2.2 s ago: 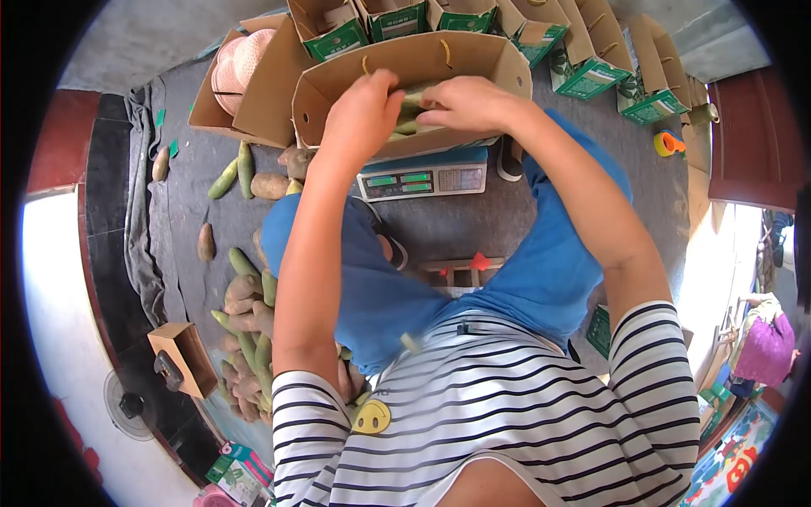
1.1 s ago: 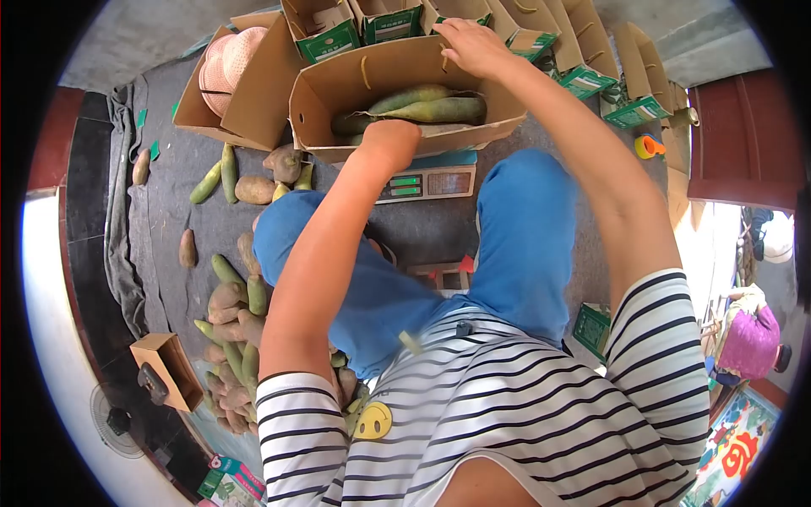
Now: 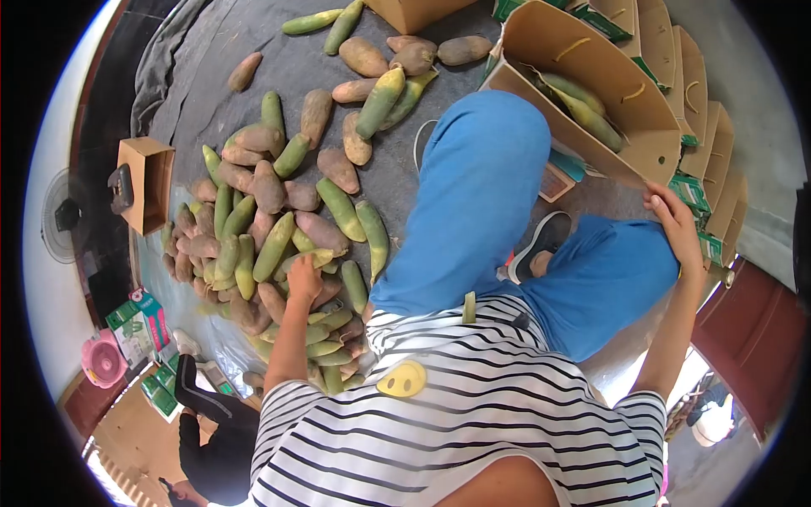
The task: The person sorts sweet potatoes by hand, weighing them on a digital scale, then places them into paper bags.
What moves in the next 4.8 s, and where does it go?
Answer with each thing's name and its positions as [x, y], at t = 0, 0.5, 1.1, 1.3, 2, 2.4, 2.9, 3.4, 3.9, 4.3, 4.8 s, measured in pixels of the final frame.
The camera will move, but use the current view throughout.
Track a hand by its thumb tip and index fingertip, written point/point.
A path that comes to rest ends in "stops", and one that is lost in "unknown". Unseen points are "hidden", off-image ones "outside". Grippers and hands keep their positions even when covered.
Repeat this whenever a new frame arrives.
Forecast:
green cardboard gift box with rope handles: [585, 95] [609, 100] [633, 116] [633, 116] [593, 100] [664, 213] [614, 347] [608, 370] stops
green cardboard gift box with rope handles: [703, 158] [703, 158] [703, 158] [703, 158] [703, 158] [703, 158] [703, 158] [703, 158] [709, 166] [700, 179] [656, 263]
yellow-green radish: [310, 260] [288, 206] [573, 91] [573, 91] [573, 91] [573, 91] hidden hidden hidden hidden hidden
left hand: [318, 271]/[310, 253] [308, 207]/[295, 200] [551, 41]/[529, 6] [610, 121]/[613, 89] [584, 134]/[590, 136] [668, 215]/[666, 214] [677, 245]/[682, 238] [632, 188]/[637, 179] [608, 175]/[612, 162] [610, 176]/[617, 164] [625, 184]/[633, 172]
right hand: [654, 200]/[648, 186] [654, 199]/[650, 186] [662, 201]/[656, 189] [656, 198]/[651, 184] [627, 90]/[632, 86] [681, 248]/[681, 249] [607, 381]/[603, 385] [628, 396]/[629, 397] [694, 186]/[699, 183] [694, 205]/[694, 213] [650, 302]/[653, 305]

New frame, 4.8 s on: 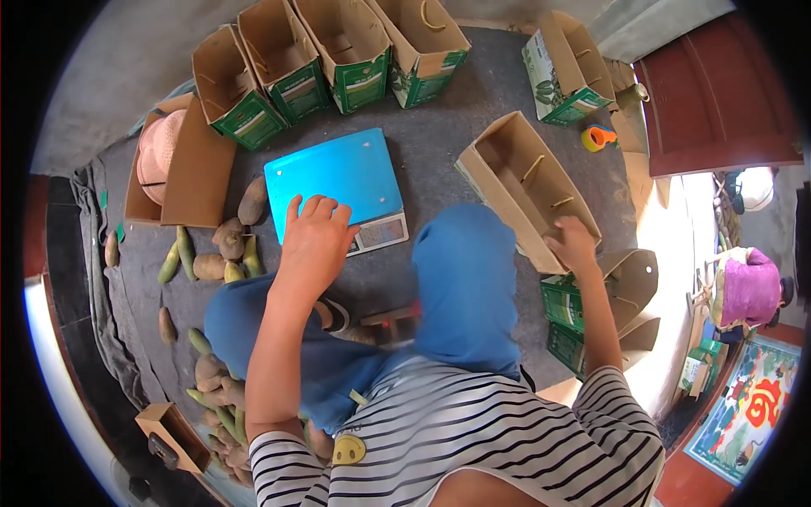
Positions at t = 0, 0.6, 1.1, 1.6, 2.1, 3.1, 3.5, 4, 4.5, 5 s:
green cardboard gift box with rope handles: [528, 190] [530, 186] [334, 132] [308, 167] [315, 156] [320, 156] [317, 163] [315, 165] [312, 163] [309, 161]
light green radish: hidden [272, 424] [272, 424] [272, 424] [272, 424] [276, 402] [210, 324] [302, 182] [251, 212] [251, 212]
left hand: [348, 231]/[343, 215] [334, 250]/[324, 239] [331, 266]/[333, 253] [260, 390]/[243, 384] [335, 414]/[330, 418] [293, 414]/[280, 418] [231, 334]/[202, 326] [281, 209]/[270, 184] [226, 373]/[216, 370] [258, 441]/[244, 435]
right hand: [551, 232]/[558, 229] [520, 229]/[519, 221] [351, 191]/[347, 178] [329, 225]/[310, 194] [325, 219]/[329, 197] [322, 212]/[327, 196] [324, 213]/[327, 199] [331, 217]/[334, 203] [323, 219]/[324, 204] [319, 219]/[322, 205]

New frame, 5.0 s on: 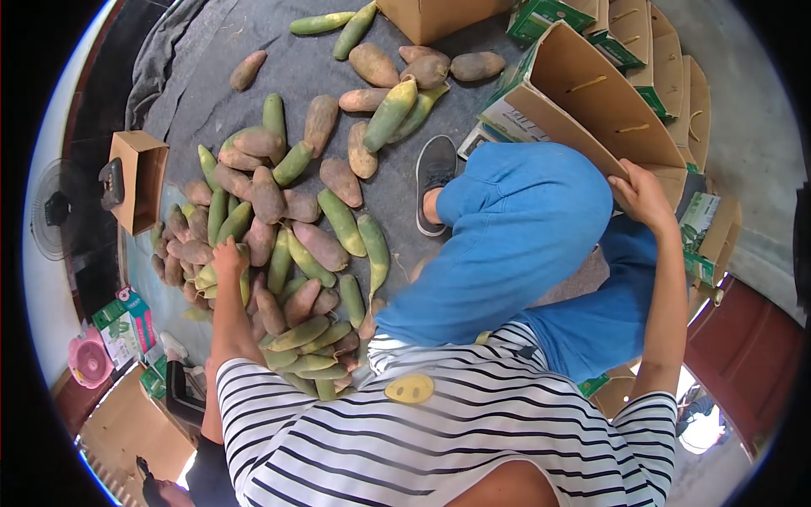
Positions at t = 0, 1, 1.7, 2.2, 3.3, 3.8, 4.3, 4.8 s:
green cardboard gift box with rope handles: [589, 114] [623, 134] [606, 122] [608, 122] [615, 126] [612, 121] [616, 127] [618, 130]
dark green radish: [218, 269] [579, 90] [587, 144] [587, 144] [587, 144] [587, 144] [587, 144] hidden
reddish-brown root vegetable: [267, 194] [267, 194] [265, 191] [270, 196] [574, 109] stops
green radish with yellow tip: [390, 114] [390, 114] [390, 114] [390, 114] [411, 94] [385, 112] [415, 111] [601, 131]
left hand: [240, 260]/[230, 242] [620, 113]/[608, 56] [278, 198]/[263, 201] [292, 196]/[282, 214] [444, 87]/[432, 72] [392, 144]/[370, 133] [422, 143]/[418, 143] [600, 121]/[606, 83]

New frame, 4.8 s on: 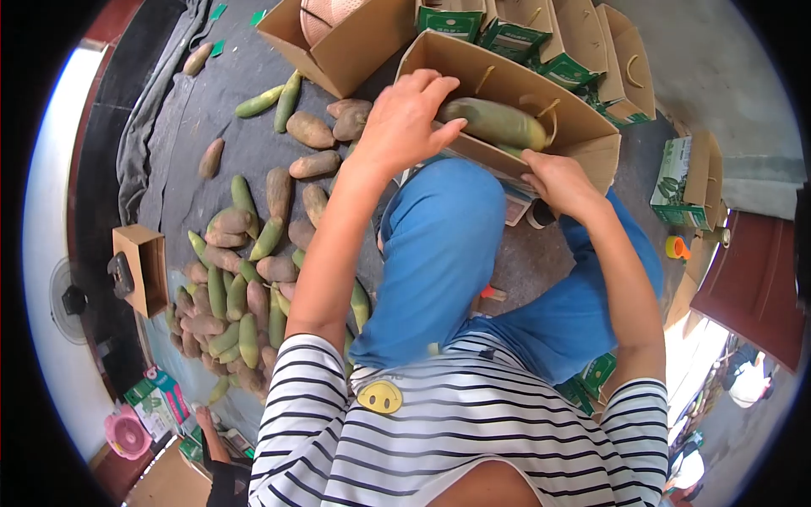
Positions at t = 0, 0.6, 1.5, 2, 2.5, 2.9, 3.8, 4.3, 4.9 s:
green cardboard gift box with rope handles: [509, 114] [500, 118] [509, 120] [511, 118] [496, 116] [494, 115] [527, 120] [500, 120] [497, 108]
green radish with yellow tip: [494, 123] [498, 130] [503, 138] stops
long curved green radish: [360, 304] [354, 296] [327, 163] [502, 114] stops
plump green radish: [324, 279] [324, 279] [324, 279] [324, 279] [324, 279] [328, 273] [508, 98] hidden hidden
left hand: [455, 120]/[450, 80] [359, 299]/[350, 302] [355, 204]/[334, 177] [364, 153]/[358, 131] [323, 286]/[315, 288] [332, 268]/[324, 275] [472, 104]/[476, 50] [310, 251]/[301, 244] [324, 291]/[318, 309]

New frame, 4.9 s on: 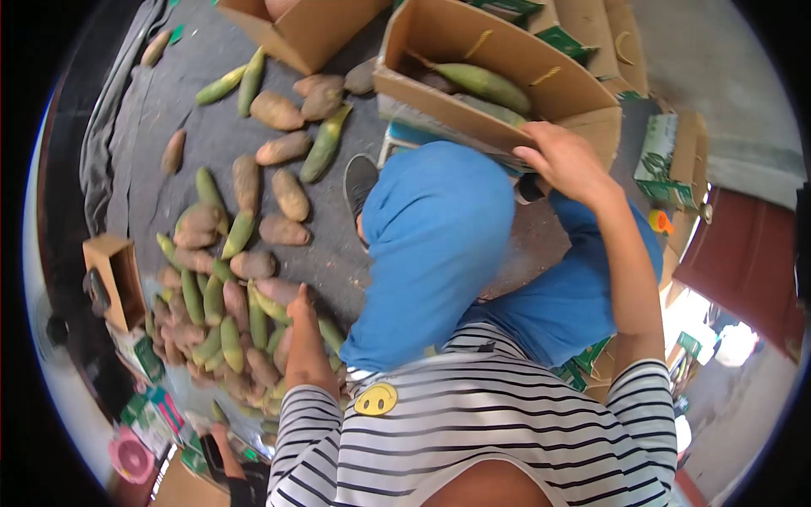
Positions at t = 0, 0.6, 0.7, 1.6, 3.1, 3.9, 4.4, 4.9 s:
green cardboard gift box with rope handles: [497, 82] [516, 93] [508, 96] [505, 83] [570, 118] [540, 107] [508, 100] [519, 104]
pinkish-brown root vegetable: [281, 293] [312, 256] [310, 255] [323, 257] hidden hidden hidden hidden
stubby brown root vegetable: [253, 264] [253, 264] [253, 264] [250, 263] [564, 124] stops
left hand: [304, 283]/[299, 302] [301, 245]/[316, 249] [304, 245]/[319, 249] [282, 244]/[271, 215] [563, 111]/[560, 85] [516, 149]/[528, 128] [493, 130]/[500, 122] [516, 129]/[519, 130]
right hand: [523, 149]/[527, 130] [579, 123]/[582, 110] [573, 132]/[578, 119] [561, 129]/[565, 121] [657, 144]/[649, 138] [600, 115]/[600, 108] [568, 69]/[572, 53] [563, 81]/[565, 72]

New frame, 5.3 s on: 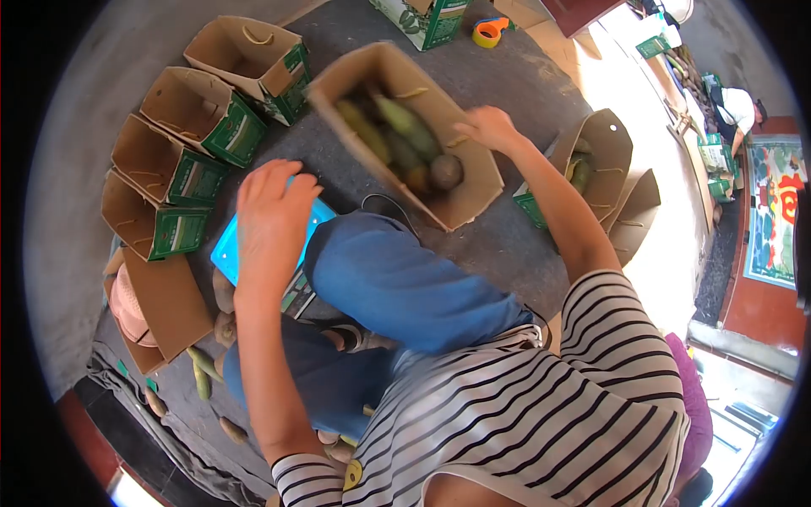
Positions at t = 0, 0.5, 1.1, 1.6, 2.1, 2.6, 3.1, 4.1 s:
green cardboard gift box with rope handles: [405, 133] [542, 126] [540, 119] stops
green cardboard gift box with rope handles: [251, 66] [251, 66] [251, 66] [241, 66] [328, 105] [357, 114] [213, 189] [212, 263]
left hand: [310, 196]/[306, 184] [283, 233]/[277, 222] [280, 268]/[269, 260] [277, 277]/[262, 272] [274, 280]/[260, 275] [265, 286]/[252, 283] [283, 293]/[269, 291] [240, 279]/[220, 259]
right hand: [456, 129]/[464, 126] [571, 140]/[576, 149] [401, 96]/[396, 85] [251, 100]/[249, 91] [401, 146]/[410, 144] [372, 152]/[374, 137] [268, 217]/[259, 205] [262, 268]/[251, 262]

